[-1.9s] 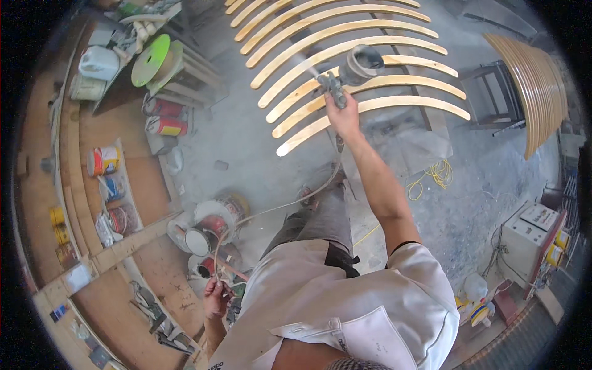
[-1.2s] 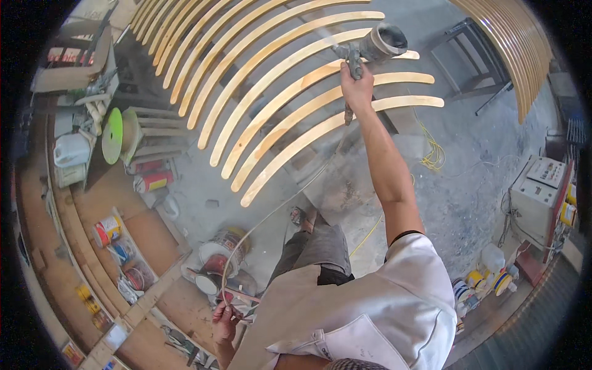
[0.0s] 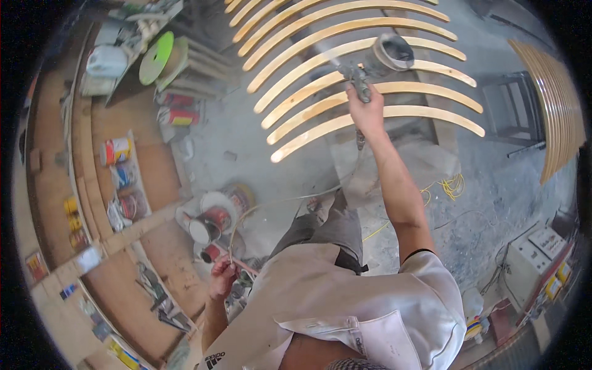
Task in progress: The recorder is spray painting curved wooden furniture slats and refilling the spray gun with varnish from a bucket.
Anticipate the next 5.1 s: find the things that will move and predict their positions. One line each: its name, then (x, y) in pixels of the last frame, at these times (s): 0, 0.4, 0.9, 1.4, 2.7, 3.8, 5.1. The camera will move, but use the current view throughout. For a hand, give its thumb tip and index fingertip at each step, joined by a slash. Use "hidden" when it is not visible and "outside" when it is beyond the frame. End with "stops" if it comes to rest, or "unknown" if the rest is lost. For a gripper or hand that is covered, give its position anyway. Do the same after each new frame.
spray gun with paint cup: (371, 68) (291, 126) (344, 105) (415, 87) (415, 86) (342, 147) (499, 136)
air hose: (291, 199) (268, 239) (276, 232) (322, 210) (338, 200) (286, 256) (387, 227)
left hand: (234, 267)/(234, 259) (232, 285)/(229, 277) (229, 288)/(228, 280) (243, 285)/(242, 278) (269, 241)/(271, 235) (246, 296)/(246, 289) (279, 286)/(279, 278)
right hand: (351, 86)/(355, 85) (281, 153)/(285, 145) (324, 127)/(329, 123) (391, 98)/(395, 99) (395, 106)/(401, 103) (325, 170)/(331, 166) (484, 134)/(484, 133)

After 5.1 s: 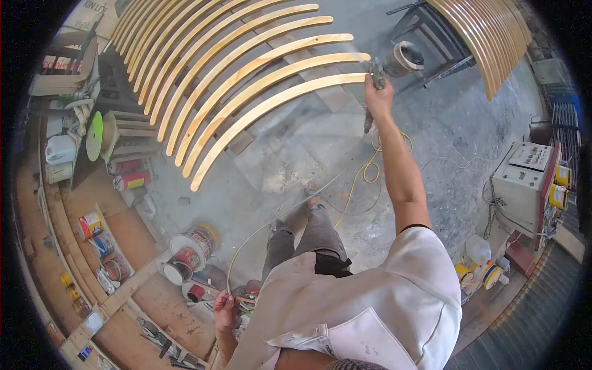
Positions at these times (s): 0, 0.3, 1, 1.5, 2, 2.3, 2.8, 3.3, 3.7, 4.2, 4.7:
spray gun with paint cup: (388, 68) (383, 67) (207, 171) (226, 175) (298, 121) (343, 102) (402, 93) (325, 102) (217, 169) (233, 194) (307, 144)
air hose: (290, 212) (284, 213) (236, 272) (239, 275) (254, 247) (272, 232) (302, 212) (269, 236) (241, 272) (246, 282) (268, 256)
left hand: (231, 298)/(230, 291) (234, 296)/(232, 288) (231, 316)/(229, 311) (228, 318)/(226, 313) (225, 309)/(223, 304) (228, 302)/(227, 295) (232, 292)/(231, 283) (235, 295)/(233, 287) (237, 315)/(235, 309) (234, 317)/(232, 312) (237, 306)/(236, 300)
right hand: (367, 76)/(371, 76) (360, 79)/(365, 79) (207, 196)/(211, 188) (223, 201)/(227, 196) (279, 143)/(285, 140) (321, 119)/(326, 118) (380, 101)/(382, 101) (305, 127)/(309, 126) (217, 196)/(220, 188) (231, 218)/(235, 210) (291, 168)/(296, 165)

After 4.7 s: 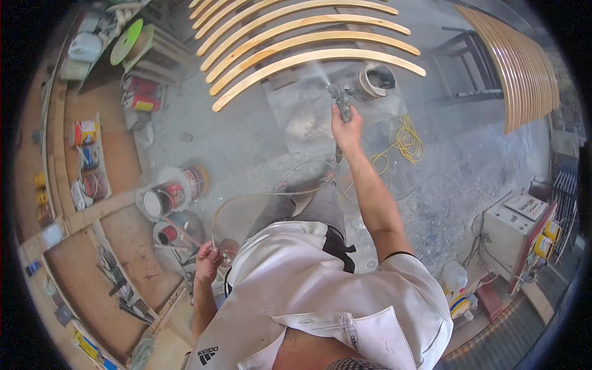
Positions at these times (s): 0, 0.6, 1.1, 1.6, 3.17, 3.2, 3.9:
spray gun with paint cup: (356, 91) (433, 109) (458, 112) (359, 88) (447, 88) (441, 78) outside
air hose: (276, 193) (333, 172) (350, 168) (282, 190) (314, 163) (307, 158) (222, 149)
left hand: (217, 249)/(217, 242) (238, 225)/(239, 217) (241, 218)/(242, 210) (222, 237)/(222, 231) (258, 234)/(258, 226) (258, 231)/(258, 224) (228, 214)/(226, 212)
right hand: (334, 106)/(338, 108) (416, 112)/(415, 113) (439, 112)/(438, 113) (339, 105)/(343, 105) (424, 90)/(425, 91) (417, 85)/(418, 85) outside

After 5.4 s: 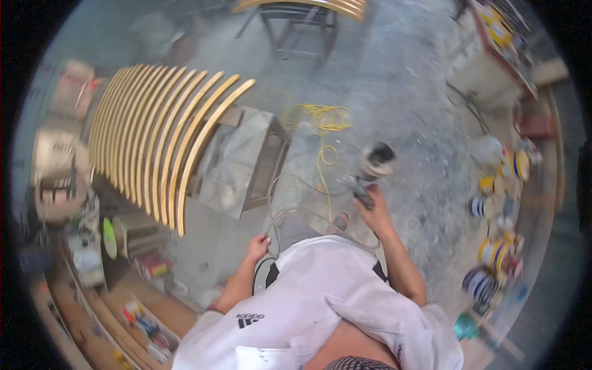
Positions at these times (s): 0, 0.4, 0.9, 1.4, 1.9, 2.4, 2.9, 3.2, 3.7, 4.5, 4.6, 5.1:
spray gun with paint cup: (369, 176) (393, 138) (321, 59) (259, 18) (261, 18) (292, 20) (213, 10) (177, 15) (205, 11) (171, 20) (163, 22) (150, 21)
air hose: (301, 210) (322, 188) (346, 137) (344, 113) (378, 58) (362, 92) (304, 45) (259, 31) (285, 39) (231, 21) (218, 21) (191, 22)
left hand: (269, 240)/(269, 241) (299, 219)/(299, 221) (333, 179)/(334, 184) (377, 179)/(380, 180) (400, 166)/(401, 167) (376, 182)/(379, 186) (371, 136)/(371, 138) (355, 78)/(350, 84) (370, 110)/(365, 114) (324, 61)/(317, 69) (310, 49)/(303, 57) (273, 23)/(268, 34)
right hand: (353, 203)/(359, 191) (389, 162)/(386, 159) (333, 78)/(328, 74) (264, 30)/(261, 32) (267, 28)/(262, 28) (304, 30)/(297, 32) (217, 17)/(219, 19) (178, 23)/(179, 25) (207, 19)/(208, 22) (172, 26)/(174, 28) (164, 28)/(165, 30) (149, 28)/(150, 27)

